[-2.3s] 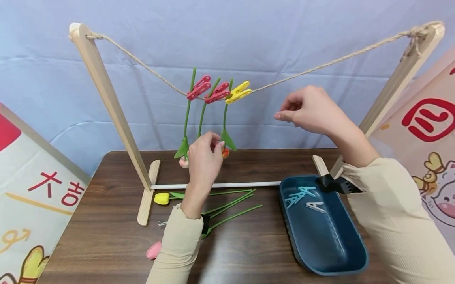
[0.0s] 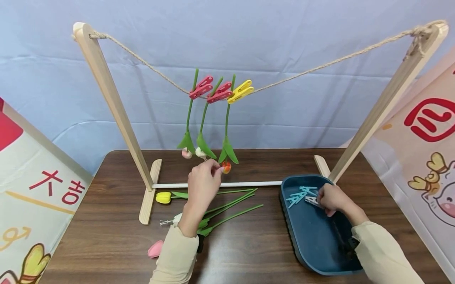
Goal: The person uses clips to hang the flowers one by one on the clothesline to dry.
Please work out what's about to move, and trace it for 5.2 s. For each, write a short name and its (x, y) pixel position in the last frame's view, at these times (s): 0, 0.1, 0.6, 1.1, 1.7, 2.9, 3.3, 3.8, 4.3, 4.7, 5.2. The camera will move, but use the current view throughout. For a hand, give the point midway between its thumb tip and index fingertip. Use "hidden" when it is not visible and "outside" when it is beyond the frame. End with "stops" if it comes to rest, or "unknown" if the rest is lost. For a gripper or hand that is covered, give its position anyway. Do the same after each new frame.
gray clothespin: (312, 201) (311, 196) (274, 188) (258, 190) (254, 181) (284, 177) (287, 179) (292, 176) (295, 179) (295, 180) (292, 172)
yellow-orange tulip: (212, 227) (212, 227) (212, 227) (212, 227) (212, 227) (198, 235) (198, 235) (220, 212) (229, 187) (234, 162) (238, 144)
left hand: (227, 169) (230, 172) (254, 186) (256, 192) (250, 183) (229, 215) (228, 217) (232, 208) (238, 182) (242, 160) (244, 143)
right hand: (325, 204) (323, 199) (286, 189) (269, 193) (266, 181) (297, 177) (299, 178) (305, 177) (309, 178) (310, 177) (305, 169)

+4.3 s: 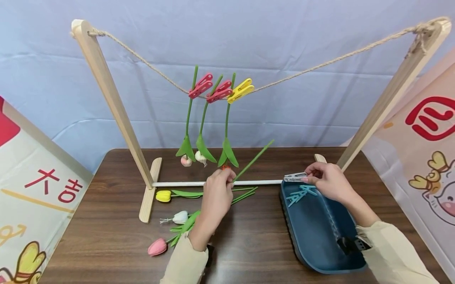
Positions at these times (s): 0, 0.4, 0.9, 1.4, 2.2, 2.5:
gray clothespin: (295, 177) (296, 178) (292, 170) (280, 141) (267, 92) (269, 81)
yellow-orange tulip: (229, 185) (235, 161) (239, 142) stops
left hand: (238, 181) (242, 159) (244, 141) (244, 138) unknown
right hand: (309, 177) (310, 176) (305, 168) (295, 138) (283, 89) (286, 76)

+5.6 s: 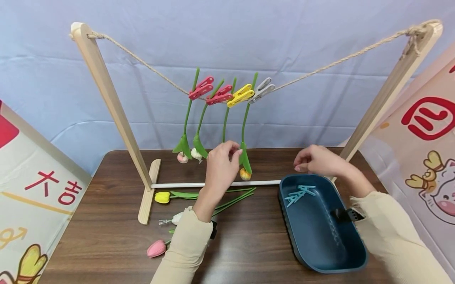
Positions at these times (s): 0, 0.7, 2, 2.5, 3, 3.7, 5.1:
light blue clothespin: (292, 198) (292, 204) (297, 185) (267, 184) (257, 184) (270, 183) (300, 187)
pink tulip: (217, 211) (217, 211) (217, 211) (217, 211) (217, 211) (217, 211) (211, 219)
left hand: (246, 149) (243, 165) (244, 185) (263, 191) (255, 188) (238, 201) (227, 211)
right hand: (300, 169) (296, 204) (311, 185) (284, 184) (273, 177) (283, 181) (314, 183)

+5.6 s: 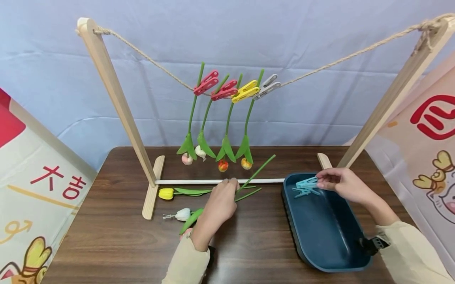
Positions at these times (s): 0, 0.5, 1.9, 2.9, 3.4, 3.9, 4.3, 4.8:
light blue clothespin: (306, 183) (314, 184) (298, 102) (291, 85) (286, 89) (289, 87) stops
pink tulip: (232, 195) (246, 166) (257, 138) (259, 134) (262, 136) (265, 134) (267, 135) (266, 128)
left hand: (238, 195) (252, 164) (262, 135) (266, 132) (268, 133) (271, 133) (271, 137) (265, 146)
right hand: (321, 180) (329, 181) (317, 98) (307, 75) (303, 81) (305, 79) (307, 89) (312, 145)

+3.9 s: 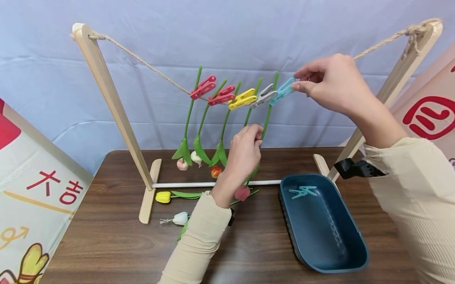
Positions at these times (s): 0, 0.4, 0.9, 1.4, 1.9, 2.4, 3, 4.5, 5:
light blue clothespin: (299, 193) (299, 193) (299, 193) (299, 193) (297, 198) (299, 200) (303, 188) (259, 185) (286, 183)
pale blue-white tulip: (186, 219) (186, 219) (186, 219) (186, 219) (186, 219) (186, 219) (186, 219) (186, 219) (210, 213)
left hand: (267, 137) (268, 141) (262, 149) (253, 160) (248, 174) (244, 183) (242, 188) (249, 196) (216, 213)
right hand: (299, 83) (302, 92) (308, 147) (305, 186) (301, 201) (305, 202) (313, 187) (274, 187) (299, 185)

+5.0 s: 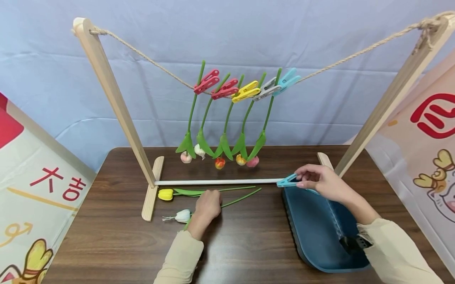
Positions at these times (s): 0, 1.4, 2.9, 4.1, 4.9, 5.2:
light blue clothespin: (288, 181) (306, 177) (316, 97) (305, 81) (306, 75) (306, 75)
pale blue-white tulip: (214, 208) (250, 170) (273, 139) (275, 136) (278, 131) (282, 112)
left hand: (220, 204) (253, 171) (279, 139) (280, 139) (280, 134) (275, 138)
right hand: (300, 179) (320, 173) (336, 92) (323, 70) (324, 66) (331, 69)

